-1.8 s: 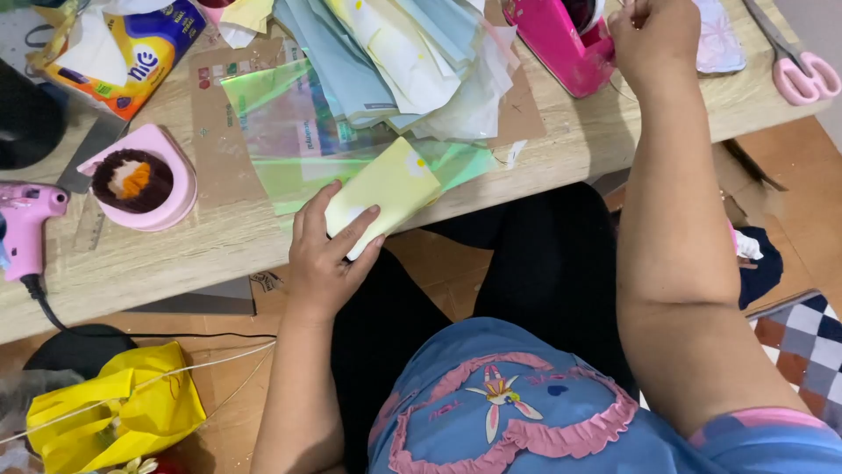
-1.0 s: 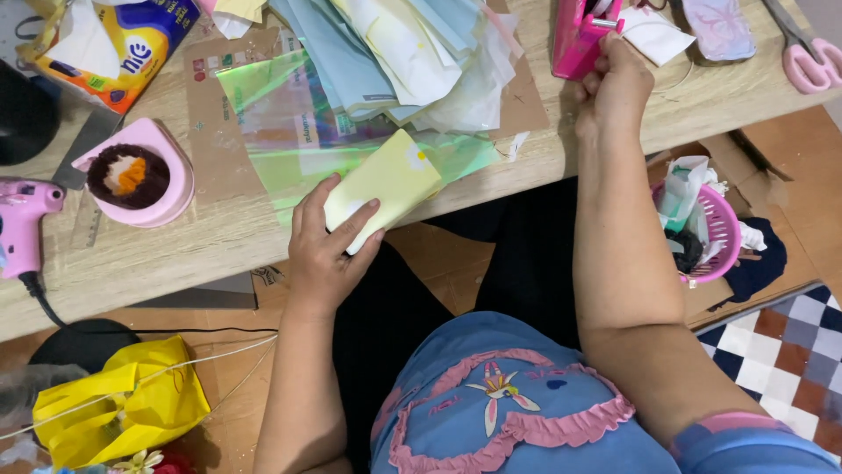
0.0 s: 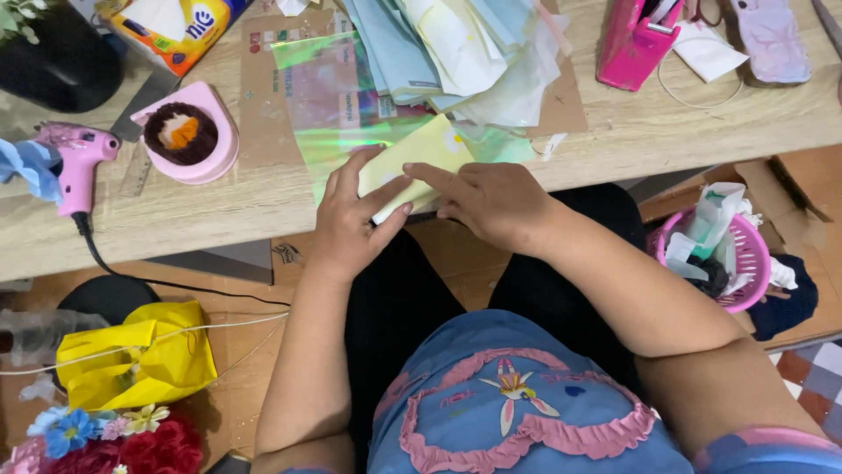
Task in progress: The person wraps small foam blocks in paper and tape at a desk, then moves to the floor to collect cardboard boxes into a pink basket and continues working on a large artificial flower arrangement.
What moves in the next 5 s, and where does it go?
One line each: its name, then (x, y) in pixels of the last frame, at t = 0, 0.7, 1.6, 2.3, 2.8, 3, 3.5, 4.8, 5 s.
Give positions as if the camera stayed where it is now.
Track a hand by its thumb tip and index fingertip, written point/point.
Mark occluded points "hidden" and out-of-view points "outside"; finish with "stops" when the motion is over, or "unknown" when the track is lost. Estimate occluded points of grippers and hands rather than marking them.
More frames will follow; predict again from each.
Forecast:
foam block wrapped in yellow daisy paper: (416, 167) (412, 166) (410, 164) (399, 157) (354, 121) (362, 129) (360, 138) (345, 118) (345, 118)
yellow daisy paper strip with white back: (454, 42) (454, 42) (435, 16) (444, 15) (419, 21) (430, 28) (423, 27) (442, 26) (445, 20)
stack of blue, yellow and white paper sheets: (454, 57) (454, 57) (435, 27) (441, 28) (437, 18) (436, 29) stops
left hand: (411, 203)/(412, 177) (408, 205)/(412, 181) (403, 205)/(407, 181) (393, 201)/(389, 175) (359, 162)/(344, 138) (366, 161)/(353, 139) (370, 163)/(338, 128) (478, 156)/(427, 116) (478, 145)/(430, 116)
right hand: (442, 205)/(414, 159) (457, 179)/(458, 149) (454, 63)/(484, 15) (483, 56)/(484, 1) (455, 100)/(448, 72) (467, 92)/(457, 69) (448, 113)/(441, 59) (486, 81)/(499, 46) (504, 65)/(519, 34)

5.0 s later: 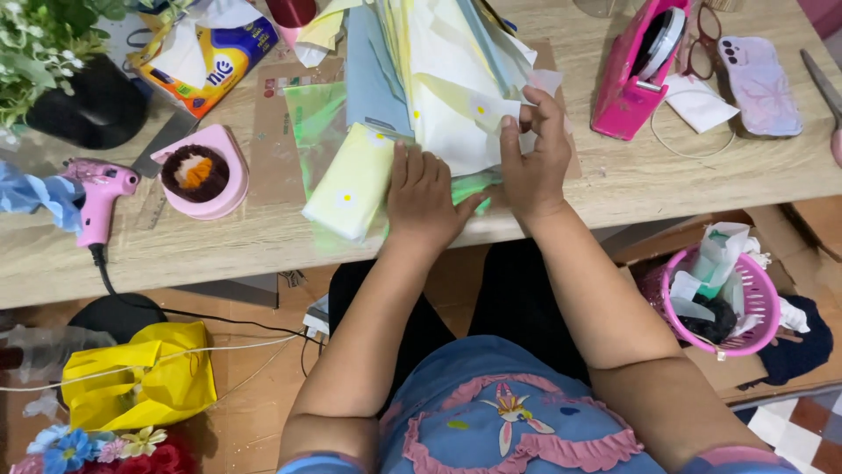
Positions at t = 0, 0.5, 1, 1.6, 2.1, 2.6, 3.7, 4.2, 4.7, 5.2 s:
foam block wrapped in yellow daisy paper: (353, 183) (353, 183) (353, 183) (353, 183) (355, 187) (336, 201) (379, 220) (363, 221) (366, 227) (371, 229)
yellow daisy paper strip with white back: (454, 79) (445, 51) (404, 78) (350, 113) (146, 190) (151, 249) (390, 240) (382, 245) (385, 250) (381, 259)
stack of blue, yellow and white paper sheets: (445, 79) (434, 76) (452, 85) (444, 108) stops
left hand: (485, 191)/(438, 162) (458, 148)/(456, 111) (453, 144)/(452, 114) (387, 155)/(392, 132) (214, 246)/(198, 219) (208, 294)/(193, 272) (364, 243)/(369, 231) (351, 250)/(367, 239) (357, 286)/(335, 255) (337, 297)/(311, 253)
right hand: (511, 118)/(526, 90) (484, 70)/(470, 45) unknown

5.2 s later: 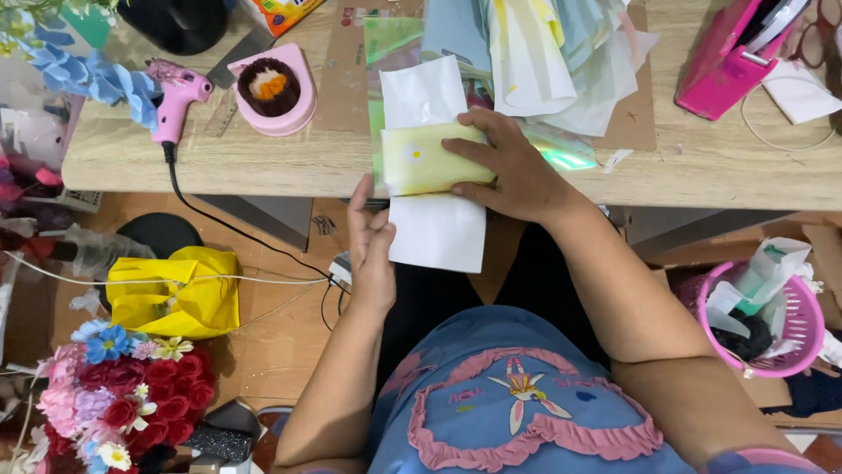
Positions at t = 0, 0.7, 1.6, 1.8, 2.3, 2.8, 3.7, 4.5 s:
foam block wrapped in yellow daisy paper: (437, 159) (436, 160) (436, 162) (434, 162) (434, 161) (432, 163) (445, 149) (450, 147)
yellow daisy paper strip with white back: (434, 198) (430, 134) (431, 136) (429, 134) (430, 133) (430, 125) (433, 111) (437, 105)
left hand: (387, 226)/(369, 181) (402, 157)/(393, 167) (396, 146)/(392, 154) (392, 144)/(391, 153) (385, 155)/(400, 127) (481, 184)/(446, 134) (472, 185)/(447, 121) (478, 178)/(445, 121)
right hand: (452, 188)/(445, 146) (474, 209)/(449, 146) (466, 121)/(465, 123) (464, 125)/(466, 128) (465, 131)/(467, 135) (471, 132)/(477, 115) (499, 148)/(490, 118) (683, 70)/(786, 26)

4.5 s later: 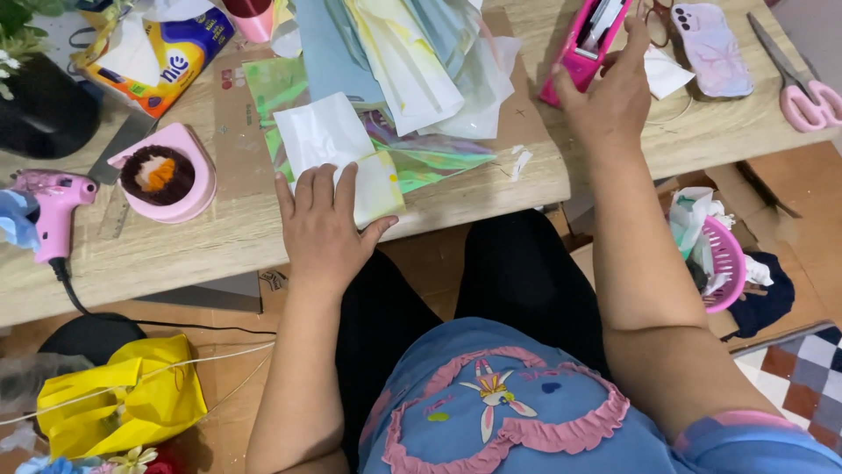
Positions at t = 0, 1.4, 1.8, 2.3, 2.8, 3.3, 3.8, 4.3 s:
pink tape dispenser: (585, 46) (566, 60) (567, 60) (561, 51) stops
right hand: (556, 73)/(625, 22) (623, 48)/(626, 64) (621, 70)/(617, 89) (616, 67)/(612, 79) (392, 180)/(403, 181) (366, 172)/(378, 177) (362, 158)/(371, 164) (366, 171)/(342, 173)

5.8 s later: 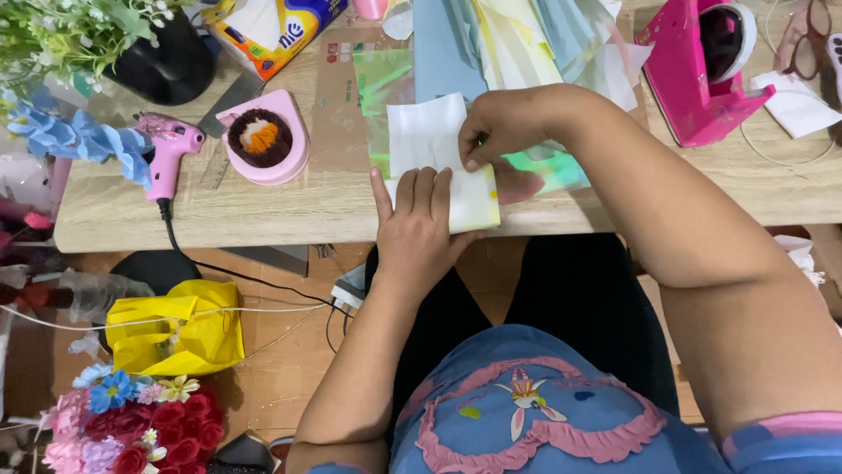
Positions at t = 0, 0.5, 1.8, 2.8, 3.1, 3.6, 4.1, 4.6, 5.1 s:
yellow daisy paper strip with white back: (437, 159) (434, 169) (441, 160) (439, 158) (438, 161) (431, 173) (438, 181) (438, 178) (423, 164)
left hand: (484, 229)/(443, 172) (442, 244)/(409, 173) (445, 230)/(405, 167) (444, 228)/(403, 166) (445, 231)/(400, 168) (449, 238)/(405, 179) (447, 234)/(402, 178) stops
right hand: (470, 169)/(478, 172) (464, 191)/(474, 176) (744, 74)/(746, 85) (735, 103)/(734, 116) (734, 108)/(731, 123) (433, 174)/(431, 175) (410, 180)/(410, 177) (414, 182)/(416, 171) (439, 212)/(430, 158)

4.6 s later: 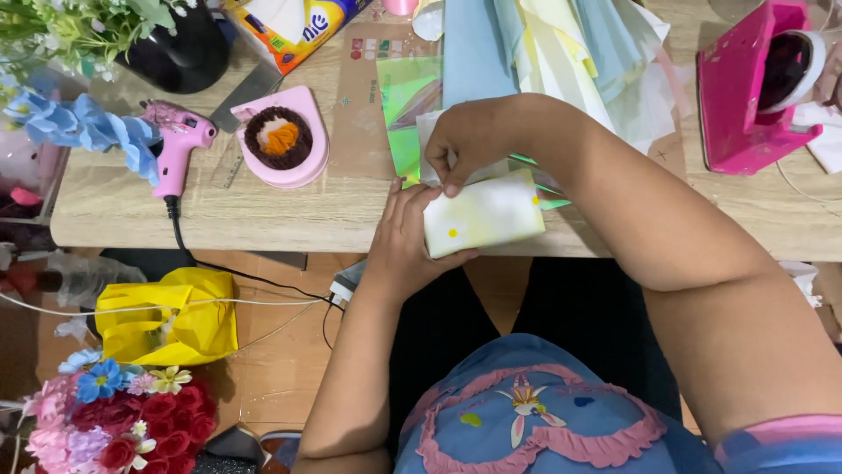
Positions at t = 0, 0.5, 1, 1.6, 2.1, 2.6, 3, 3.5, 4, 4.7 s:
yellow daisy paper strip with white back: (476, 195) (463, 180) (465, 176) (480, 195) (479, 205) (476, 203) (483, 203) stops
pink tape dispenser: (755, 91) (755, 91) (755, 91) (755, 91) (755, 91) (755, 91) (755, 91) (755, 91) (755, 91) (721, 105)
left hand: (479, 253)/(438, 189) (475, 254)/(434, 189) (441, 135)/(396, 108) (452, 192)/(457, 190) (453, 227)/(462, 226) (460, 237)/(465, 230) (474, 250)/(465, 230) stops
right hand: (449, 196)/(451, 185) (479, 234)/(473, 175) (487, 249)/(476, 206) (483, 245)/(476, 208) (484, 239)/(512, 203) (485, 240)/(493, 210) (550, 232)/(568, 181) (807, 107)/(794, 141) (816, 112)/(811, 125) (785, 129)/(789, 154)

